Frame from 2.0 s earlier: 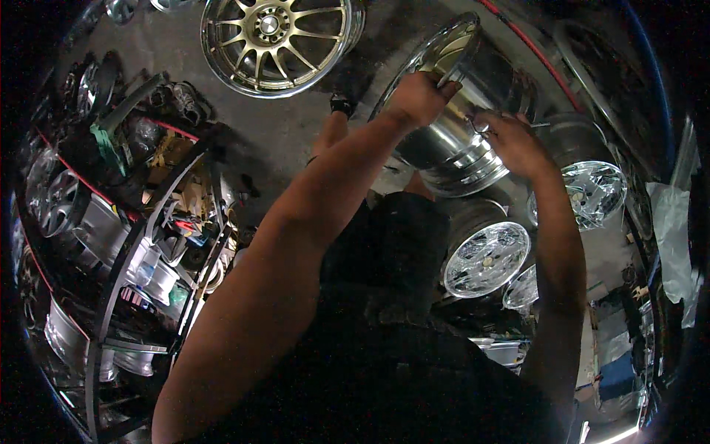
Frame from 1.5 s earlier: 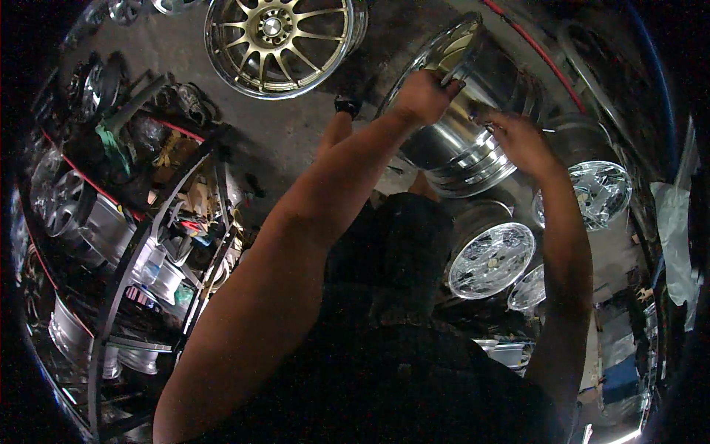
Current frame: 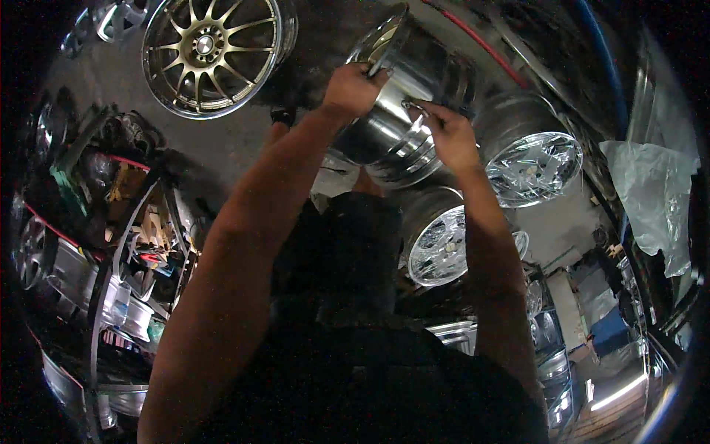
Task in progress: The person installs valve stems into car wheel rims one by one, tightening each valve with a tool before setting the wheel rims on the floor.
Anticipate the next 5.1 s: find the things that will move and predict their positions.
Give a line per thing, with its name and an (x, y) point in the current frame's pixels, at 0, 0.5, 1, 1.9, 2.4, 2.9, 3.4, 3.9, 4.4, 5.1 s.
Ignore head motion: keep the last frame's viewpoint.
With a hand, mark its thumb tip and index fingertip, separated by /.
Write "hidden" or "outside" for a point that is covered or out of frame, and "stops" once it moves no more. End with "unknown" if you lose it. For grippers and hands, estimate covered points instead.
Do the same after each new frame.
metal ratchet wrench: (433, 120) (432, 117) (406, 126) (432, 123) (402, 127) (425, 121) (430, 125) (402, 128) (423, 124) (424, 126)
right hand: (426, 116)/(420, 105) (424, 120)/(416, 105) (389, 126)/(390, 113) (421, 122)/(411, 108) (373, 135)/(383, 114) (420, 122)/(417, 108) (419, 126)/(408, 113) (381, 128)/(383, 117) (423, 129)/(420, 113) (416, 131)/(407, 116)

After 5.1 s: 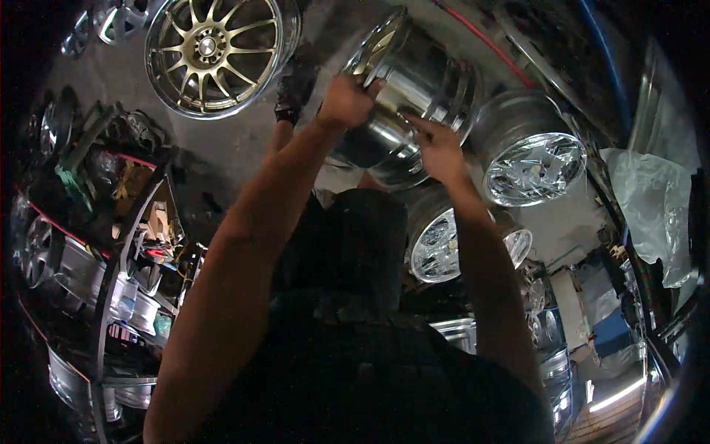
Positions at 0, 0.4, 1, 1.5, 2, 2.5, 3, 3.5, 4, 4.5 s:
gold-spoked chrome wheel rim: (406, 98) (409, 99) (409, 98) (403, 98) (406, 95) (408, 96) (407, 98) (409, 99) (408, 99) (397, 109)
metal ratchet wrench: (424, 129) (398, 128) (430, 127) (430, 123) (411, 127) (424, 125) (422, 122) (415, 127) (412, 121) (413, 180)
left hand: (383, 85)/(369, 89) (381, 81)/(369, 85) (385, 80)/(369, 86) (385, 82)/(372, 87) (386, 78)/(373, 81) (382, 79)/(370, 85) (385, 75)/(374, 80) (383, 76)/(369, 78) (383, 73)/(370, 77) (358, 99)/(343, 98)
right hand: (416, 133)/(407, 118) (382, 136)/(382, 118) (427, 128)/(418, 114) (425, 127)/(412, 111) (398, 125)/(405, 107) (424, 128)/(421, 113) (416, 128)/(411, 112) (405, 125)/(405, 108) (402, 123)/(408, 107) (411, 181)/(413, 173)

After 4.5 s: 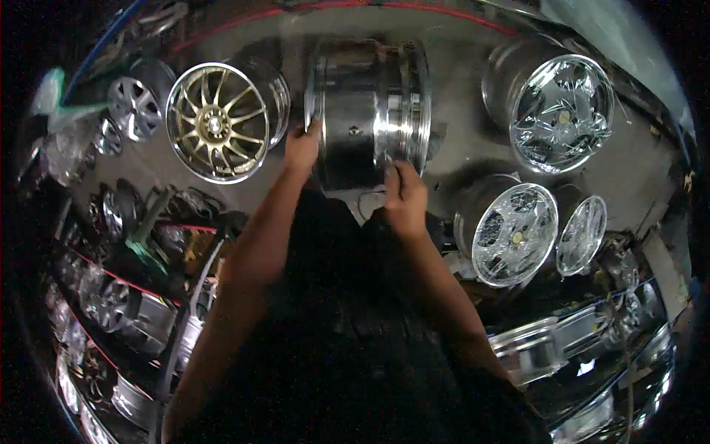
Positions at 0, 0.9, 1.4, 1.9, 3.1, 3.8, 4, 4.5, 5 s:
gold-spoked chrome wheel rim: (368, 114) (414, 71) (403, 61) (385, 61) (379, 60) (369, 67) stops
metal ratchet wrench: (394, 173) (486, 101) (468, 18) (429, 1) (472, 95) (421, 220) (423, 219) (426, 215) (417, 212)
left hand: (323, 121)/(318, 126) (338, 59)/(326, 54) (320, 49)/(314, 42) (305, 58)/(289, 46) (298, 80)/(292, 81) (381, 8)/outside (369, 10)/outside (372, 17)/(365, 2) (379, 26)/outside
right hand: (391, 175)/(392, 166) (475, 97)/(489, 101) (453, 20)/(468, 15) (423, 11)/outside (474, 82)/(472, 70) (408, 218)/(415, 213) (407, 217)/(415, 212) (409, 212)/(419, 204) (404, 211)/(412, 199)

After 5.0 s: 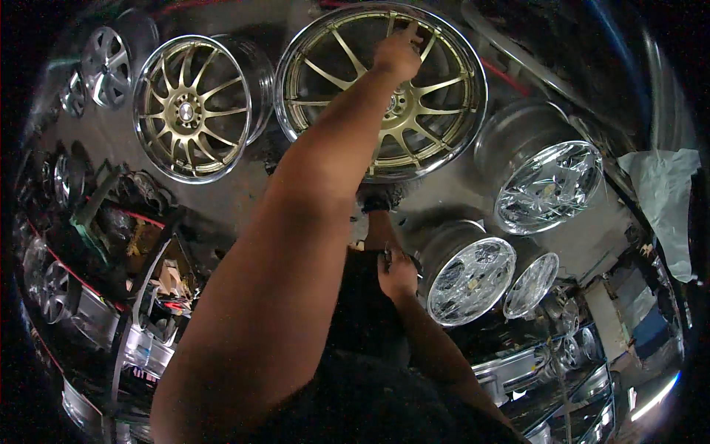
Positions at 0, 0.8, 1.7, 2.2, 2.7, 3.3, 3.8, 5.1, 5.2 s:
metal ratchet wrench: (394, 262) (410, 265) (496, 257) hidden hidden (173, 204) hidden hidden hidden
left hand: (414, 56)/(412, 22) (273, 251)/(272, 229) (277, 326)/(275, 318) (218, 317)/(216, 311) (188, 321)/(190, 316) (141, 280)/(142, 275) (68, 246)/(72, 242) (43, 218)/(46, 216) (36, 220)/(38, 218)
right hand: (381, 259)/(391, 246) (398, 258)/(400, 257) (485, 260)/(485, 248) (385, 298)/(391, 285) (303, 285)/(314, 275) (169, 219)/(184, 217) (99, 206)/(106, 201) unknown

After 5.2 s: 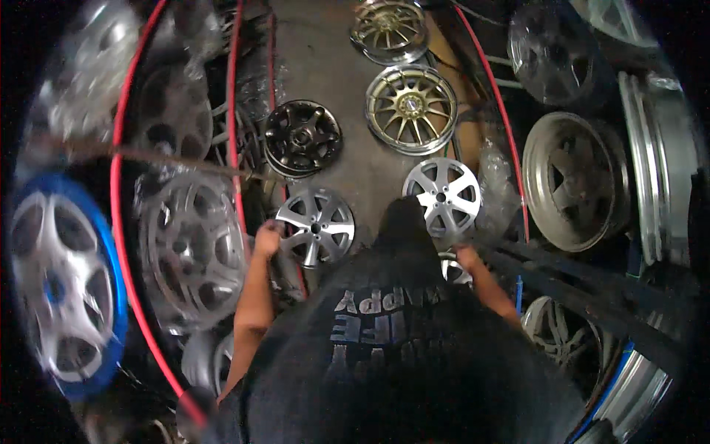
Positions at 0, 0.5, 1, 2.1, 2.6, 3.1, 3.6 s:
left hand: (282, 230)/(282, 229) (284, 190)/(287, 187) (275, 95)/(278, 95) outside outside outside outside
right hand: (447, 252)/(448, 246) (448, 188)/(447, 188) (438, 138)/(437, 137) outside outside outside outside

